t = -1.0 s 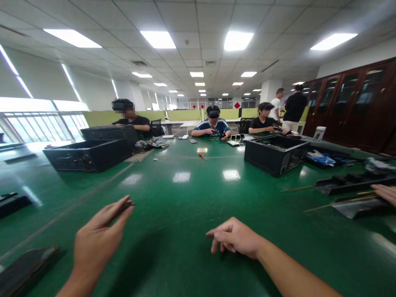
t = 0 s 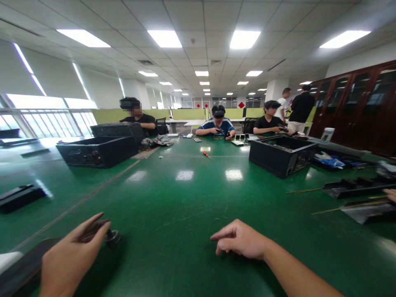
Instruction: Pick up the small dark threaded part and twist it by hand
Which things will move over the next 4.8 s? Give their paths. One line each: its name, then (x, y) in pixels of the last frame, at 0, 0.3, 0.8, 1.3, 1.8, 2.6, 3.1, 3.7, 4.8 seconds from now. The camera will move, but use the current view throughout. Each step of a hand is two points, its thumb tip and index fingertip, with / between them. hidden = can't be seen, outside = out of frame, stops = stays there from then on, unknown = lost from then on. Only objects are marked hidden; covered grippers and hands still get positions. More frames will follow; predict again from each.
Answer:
dark metal shaft with round base: (111, 237) (112, 237) (108, 234) (185, 218) (206, 224) (208, 231) stops
small dark coil spring: hidden hidden (104, 228) (190, 214) (216, 226) (221, 231) stops
left hand: (105, 223)/(99, 218) (115, 225)/(110, 222) (119, 230)/(114, 223) (189, 224)/(189, 204) (208, 234)/(210, 217) (211, 239)/(212, 230) stops
right hand: (217, 247)/(209, 241) (218, 249)/(209, 242) (218, 250)/(209, 244) (221, 228)/(217, 215) (219, 243)/(215, 222) (218, 235)/(215, 235) (219, 236)/(216, 235) (220, 235)/(218, 235) (219, 232)/(218, 235)

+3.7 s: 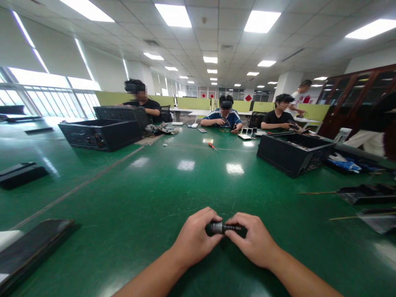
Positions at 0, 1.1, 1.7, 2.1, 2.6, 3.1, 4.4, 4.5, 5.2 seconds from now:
small dark coil spring: (231, 228) (230, 227) (230, 226) (231, 225) (231, 226) (232, 226) (234, 224) (235, 224) (238, 223)
left hand: (220, 234)/(221, 225) (219, 232)/(220, 224) (219, 231)/(219, 223) (218, 231)/(219, 223) (218, 230)/(219, 221) (217, 230)/(218, 222) (215, 229)/(216, 220) stops
right hand: (229, 232)/(226, 231) (228, 229)/(227, 232) (230, 230)/(227, 230) (231, 230)/(228, 228) (233, 231)/(230, 230) (233, 230)/(231, 230) (234, 229)/(232, 228) stops

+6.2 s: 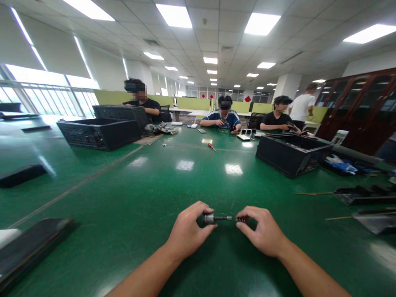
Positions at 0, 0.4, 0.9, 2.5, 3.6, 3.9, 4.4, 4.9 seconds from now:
dark metal shaft with round base: (211, 219) (194, 203) (113, 222) (108, 227) (192, 214) (212, 211) (217, 223) (217, 227)
small dark coil spring: (241, 219) (248, 210) (248, 211) hidden hidden (216, 210) (225, 224) (229, 228)
left hand: (213, 225)/(213, 215) (198, 208)/(197, 199) (122, 223)/(123, 214) unknown
right hand: (238, 223)/(237, 223) (243, 214)/(242, 214) (243, 214)/(240, 212) (240, 214)/(234, 217) (239, 213)/(233, 202) (234, 226)/(232, 200) (228, 235)/(223, 221) (227, 236)/(224, 232)

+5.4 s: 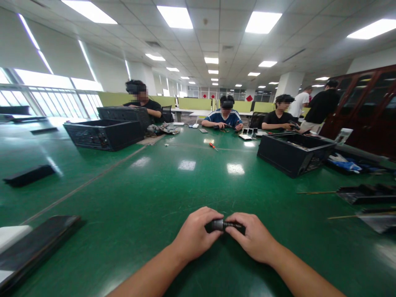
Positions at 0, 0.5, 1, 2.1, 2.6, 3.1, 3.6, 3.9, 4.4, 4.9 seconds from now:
dark metal shaft with round base: (218, 224) (218, 225) (218, 225) (218, 224) (216, 223) (216, 222) (214, 221) (214, 220) (213, 218) (212, 217)
small dark coil spring: (231, 225) (232, 225) (231, 225) (232, 224) (233, 223) (234, 222) (234, 221) (235, 220) (237, 219) (238, 217)
left hand: (220, 232)/(224, 221) (220, 232)/(224, 221) (220, 232)/(224, 221) (220, 231)/(223, 220) (218, 230)/(222, 218) (217, 229)/(221, 218) (215, 227)/(220, 216) (215, 227)/(220, 216) (213, 225)/(218, 215) (213, 223)/(216, 212)
right hand: (228, 229)/(225, 228) (229, 229)/(226, 229) (229, 229)/(226, 229) (230, 228)/(227, 228) (231, 228)/(228, 228) (232, 226)/(228, 227) (233, 226)/(229, 225) (233, 225)/(230, 225) (234, 223)/(230, 222) (236, 221)/(233, 221)

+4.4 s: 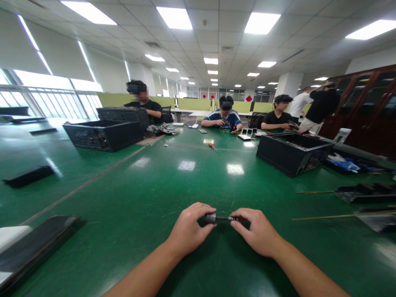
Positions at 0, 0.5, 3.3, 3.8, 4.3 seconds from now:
dark metal shaft with round base: (212, 218) (211, 217) (117, 214) (131, 208) (145, 201)
small dark coil spring: (236, 219) (237, 217) hidden hidden (142, 194)
right hand: (233, 222)/(229, 222) (235, 221)/(231, 221) (225, 232)/(221, 237) (225, 235)/(220, 235) (226, 233)/(219, 222)

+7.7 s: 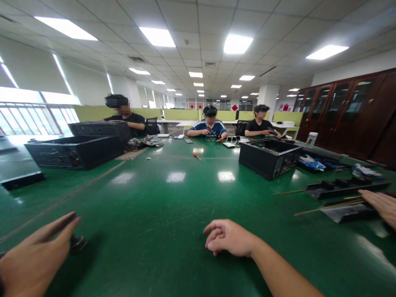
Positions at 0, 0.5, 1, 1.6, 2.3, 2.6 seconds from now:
dark metal shaft with round base: (77, 243) (77, 243) (142, 236) (195, 231) (199, 239) (199, 237)
small dark coil spring: hidden hidden hidden (202, 231) (210, 239) (210, 236)
right hand: (208, 251)/(205, 237) (209, 252)/(205, 238) (209, 251)/(205, 233) (207, 245)/(207, 214) (206, 248)/(209, 247) (207, 240)/(205, 243)

